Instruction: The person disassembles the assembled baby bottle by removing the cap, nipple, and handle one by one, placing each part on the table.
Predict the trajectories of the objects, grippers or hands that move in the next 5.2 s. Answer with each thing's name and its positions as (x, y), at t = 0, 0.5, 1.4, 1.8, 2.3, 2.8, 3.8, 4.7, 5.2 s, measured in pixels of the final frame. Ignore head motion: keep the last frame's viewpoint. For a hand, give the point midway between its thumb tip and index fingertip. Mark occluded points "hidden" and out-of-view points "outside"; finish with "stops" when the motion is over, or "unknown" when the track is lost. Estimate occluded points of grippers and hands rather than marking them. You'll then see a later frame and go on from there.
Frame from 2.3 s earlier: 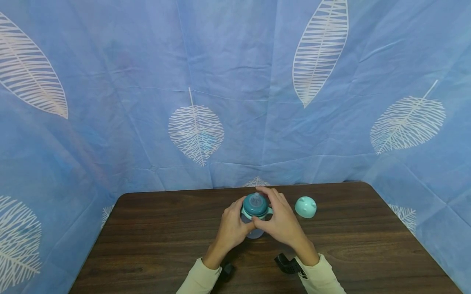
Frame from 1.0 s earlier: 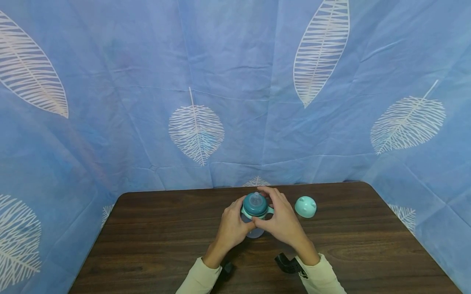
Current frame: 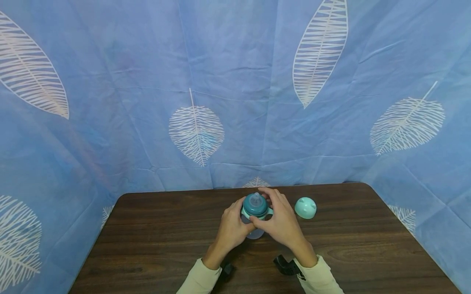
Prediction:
dark teal collar with clear nipple: (255, 204) (255, 205) (255, 203) (255, 203) (255, 201) (256, 200) (258, 197) (266, 193) (272, 192)
right hand: (259, 203) (257, 204) (258, 202) (258, 202) (257, 202) (257, 201) (262, 198) (271, 194) (277, 192)

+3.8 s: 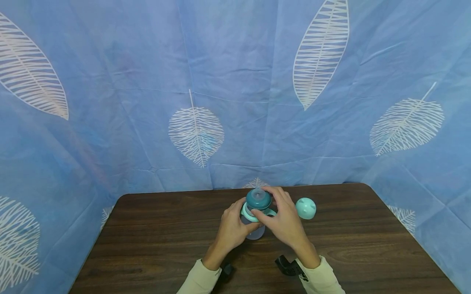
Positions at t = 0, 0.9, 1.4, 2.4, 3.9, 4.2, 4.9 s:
dark teal collar with clear nipple: (258, 198) (266, 193) (272, 193) (281, 194) (283, 201) (283, 202) (282, 207)
right hand: (262, 199) (271, 195) (277, 193) (287, 194) (290, 201) (289, 202) (287, 207)

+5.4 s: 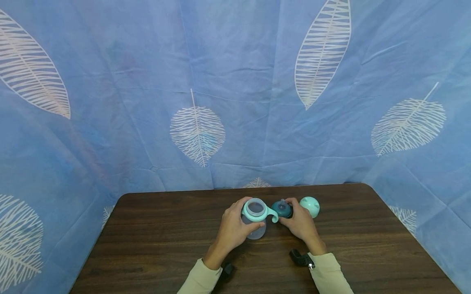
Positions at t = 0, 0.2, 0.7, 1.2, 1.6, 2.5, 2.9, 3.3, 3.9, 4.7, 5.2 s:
right hand: (287, 210) (287, 210) (288, 210) (289, 207) (290, 201) (276, 209) (273, 211) stops

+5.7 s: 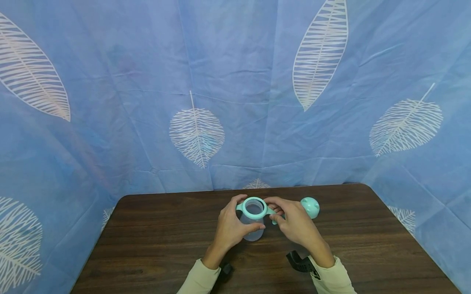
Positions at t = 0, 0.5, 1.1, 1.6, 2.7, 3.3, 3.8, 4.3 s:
mint green bottle handle ring: (255, 208) (255, 207) (256, 202) (262, 198) (283, 191) (298, 190) (315, 191) (329, 194)
right hand: (272, 209) (273, 208) (274, 206) (279, 203) (298, 198) (311, 199) (326, 199) (340, 201)

